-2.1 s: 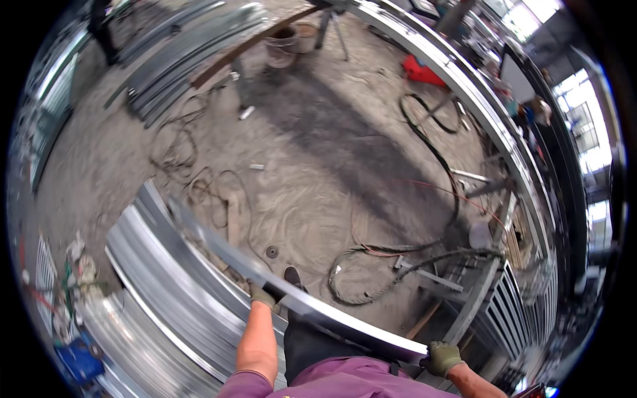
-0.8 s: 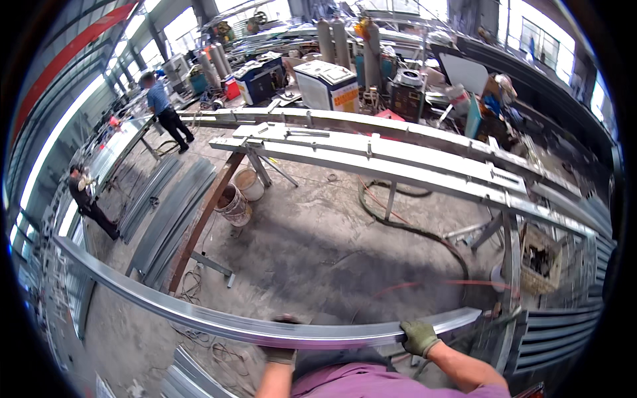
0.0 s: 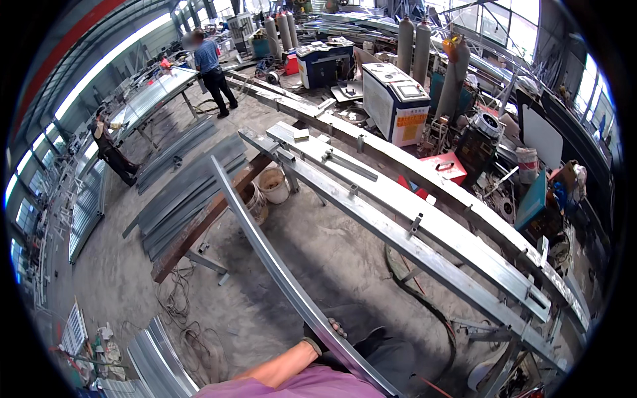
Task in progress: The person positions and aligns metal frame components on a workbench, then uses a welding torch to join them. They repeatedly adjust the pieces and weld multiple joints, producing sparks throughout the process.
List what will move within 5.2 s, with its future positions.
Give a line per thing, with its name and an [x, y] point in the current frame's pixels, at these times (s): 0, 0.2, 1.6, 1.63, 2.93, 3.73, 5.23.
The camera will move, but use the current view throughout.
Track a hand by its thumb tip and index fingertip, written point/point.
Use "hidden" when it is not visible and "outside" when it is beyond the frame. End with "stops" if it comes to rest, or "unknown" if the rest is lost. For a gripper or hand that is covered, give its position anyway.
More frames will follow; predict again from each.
long galvanized steel channel: [289, 287] [317, 271] [349, 227] [348, 227] [394, 292] [378, 276] [345, 221]
left hand: [319, 315]/[329, 321] [341, 298]/[354, 304] [372, 241]/[390, 247] [375, 241]/[391, 248] [362, 241]/[364, 251] [364, 241]/[367, 249] [366, 228]/[387, 231]
right hand: outside [417, 360]/[418, 348] [427, 284]/[419, 279] [427, 283]/[419, 280] [417, 276]/[415, 276] [421, 271]/[420, 268] [430, 262]/[433, 265]

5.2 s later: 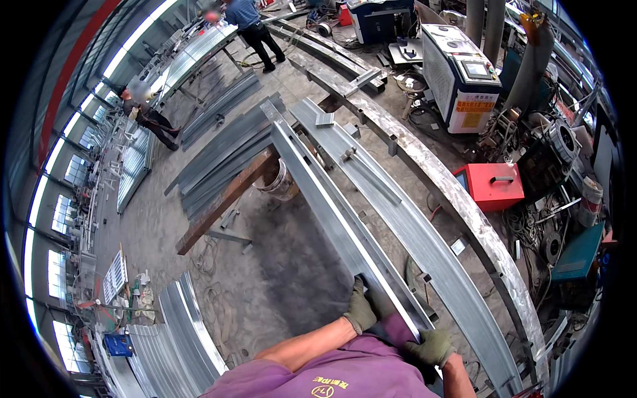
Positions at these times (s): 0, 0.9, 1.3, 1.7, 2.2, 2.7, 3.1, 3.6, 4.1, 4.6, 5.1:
long galvanized steel channel: [348, 249] [357, 245] [386, 306] [389, 302] [391, 304] [393, 299] [432, 330] [434, 322] [427, 345] [451, 365] [445, 364]
left hand: [360, 274]/[388, 279] [374, 268]/[372, 273] [369, 265]/[364, 268] [365, 256]/[360, 260] [368, 260]/[360, 266] [317, 283]/[313, 287] [354, 308]/[348, 306] [459, 381]/[475, 371] [462, 386]/[466, 379] outside/[484, 390] [455, 397]/[460, 391]
right hand: [404, 346]/[414, 342] [406, 337]/[410, 331] [398, 328]/[398, 327] [397, 320]/[397, 319] [398, 326]/[400, 322] [394, 319]/[398, 315] [392, 390]/[390, 388] outside [333, 396]/[330, 393] outside outside

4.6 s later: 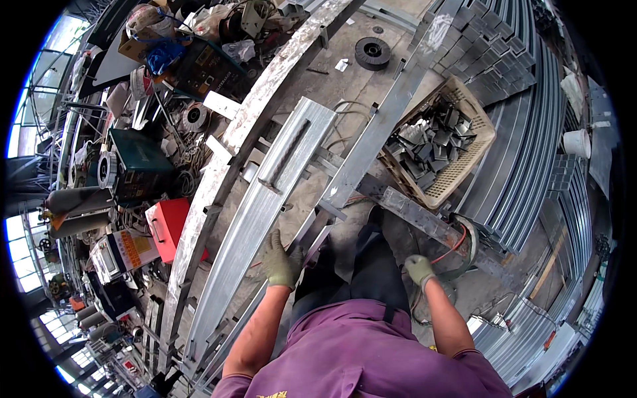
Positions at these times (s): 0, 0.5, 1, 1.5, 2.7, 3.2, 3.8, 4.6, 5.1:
long galvanized steel channel: [251, 313] [260, 307] [259, 306] [263, 303] [280, 292] [270, 297] [269, 298] [274, 298] [279, 298]
small metal end plate: hidden hidden hidden [425, 178] [340, 206] [337, 206] [332, 210] stops
left hand: [296, 248]/[281, 235] [313, 254]/[304, 251] [309, 255]/[297, 253] [311, 261]/[297, 256] [326, 250]/[318, 243] [306, 252]/[295, 236] [305, 249]/[300, 241] [307, 250]/[301, 235] [307, 252]/[305, 239]
right hand: [406, 262]/[406, 262] [424, 256]/[423, 258] [427, 191]/[429, 192] [421, 187]/[428, 182] [344, 213]/[351, 201] [334, 214]/[341, 201] [329, 216]/[338, 209] [328, 221]/[336, 206] [331, 221]/[342, 208]

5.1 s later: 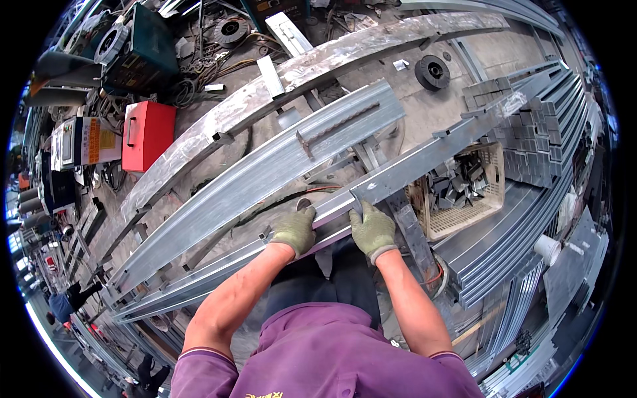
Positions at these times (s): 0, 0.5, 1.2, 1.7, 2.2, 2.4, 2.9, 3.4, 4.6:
long galvanized steel channel: [247, 264] [252, 262] [256, 257] stops
left hand: [309, 231]/[311, 216] [315, 233]/[313, 216] [318, 231]/[319, 214] [317, 230]/[320, 214] [319, 233]/[319, 217] [318, 233]/[319, 218] [319, 229]/[313, 213] [324, 230]/[320, 212] [336, 244]/[330, 229]
right hand: [353, 213]/[364, 204] [356, 216]/[366, 211] [357, 215]/[368, 210] [359, 218]/[369, 215] [357, 218]/[367, 217] [355, 218]/[365, 217] [349, 219]/[359, 210] [350, 219]/[360, 216] [354, 213]/[364, 207]

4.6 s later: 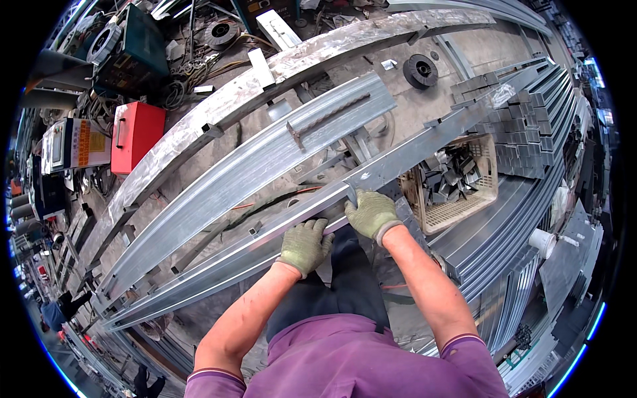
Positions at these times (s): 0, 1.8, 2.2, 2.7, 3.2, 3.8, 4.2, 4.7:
long galvanized steel channel: [251, 255] [254, 252] [240, 257] [234, 255] [245, 259] [240, 260] stops
left hand: [330, 238]/[323, 223] [317, 217]/[312, 199] [306, 225]/[301, 199] [299, 225]/[296, 212] [320, 246]/[314, 225] [319, 240]/[314, 223] [336, 234]/[347, 202] [333, 231]/[349, 203]
right hand: [348, 204]/[358, 199] [350, 214]/[354, 198] [353, 217]/[348, 199] [353, 217]/[347, 198] [358, 213]/[349, 205] [357, 212]/[346, 198] [359, 212]/[348, 200] [363, 200]/[355, 187]

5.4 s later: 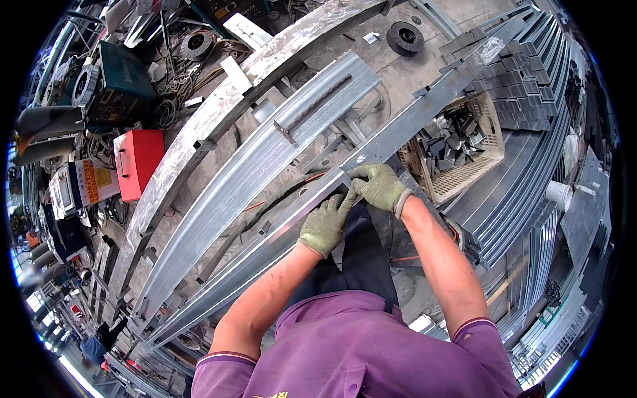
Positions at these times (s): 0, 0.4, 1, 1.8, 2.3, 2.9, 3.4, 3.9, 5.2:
long galvanized steel channel: [254, 260] [255, 258] [270, 245] [291, 246] [290, 250] [272, 237] [262, 240] [258, 245] [266, 250]
small metal end plate: [347, 181] [349, 182] [344, 181] [331, 182] [329, 182] [332, 176] [351, 174] [352, 174] [356, 178]
silver welding gun with hose: hidden hidden hidden [443, 216] [442, 217] [473, 222] [476, 349] [472, 298] [383, 233]
left hand: [344, 217]/[353, 188] [343, 217]/[353, 187] [335, 214]/[344, 186] [313, 214]/[331, 187] [311, 214]/[329, 187] [323, 208]/[331, 180] [338, 205]/[345, 174] [338, 204]/[347, 174] [346, 214]/[355, 186]
right hand: [356, 183]/[350, 176] [363, 184]/[350, 175] [394, 260]/[391, 257] [443, 226]/[447, 225] [445, 229]/[445, 225] [468, 255]/[472, 254] [480, 349]/[474, 342] [439, 308]/[453, 301] [362, 257]/[369, 248]

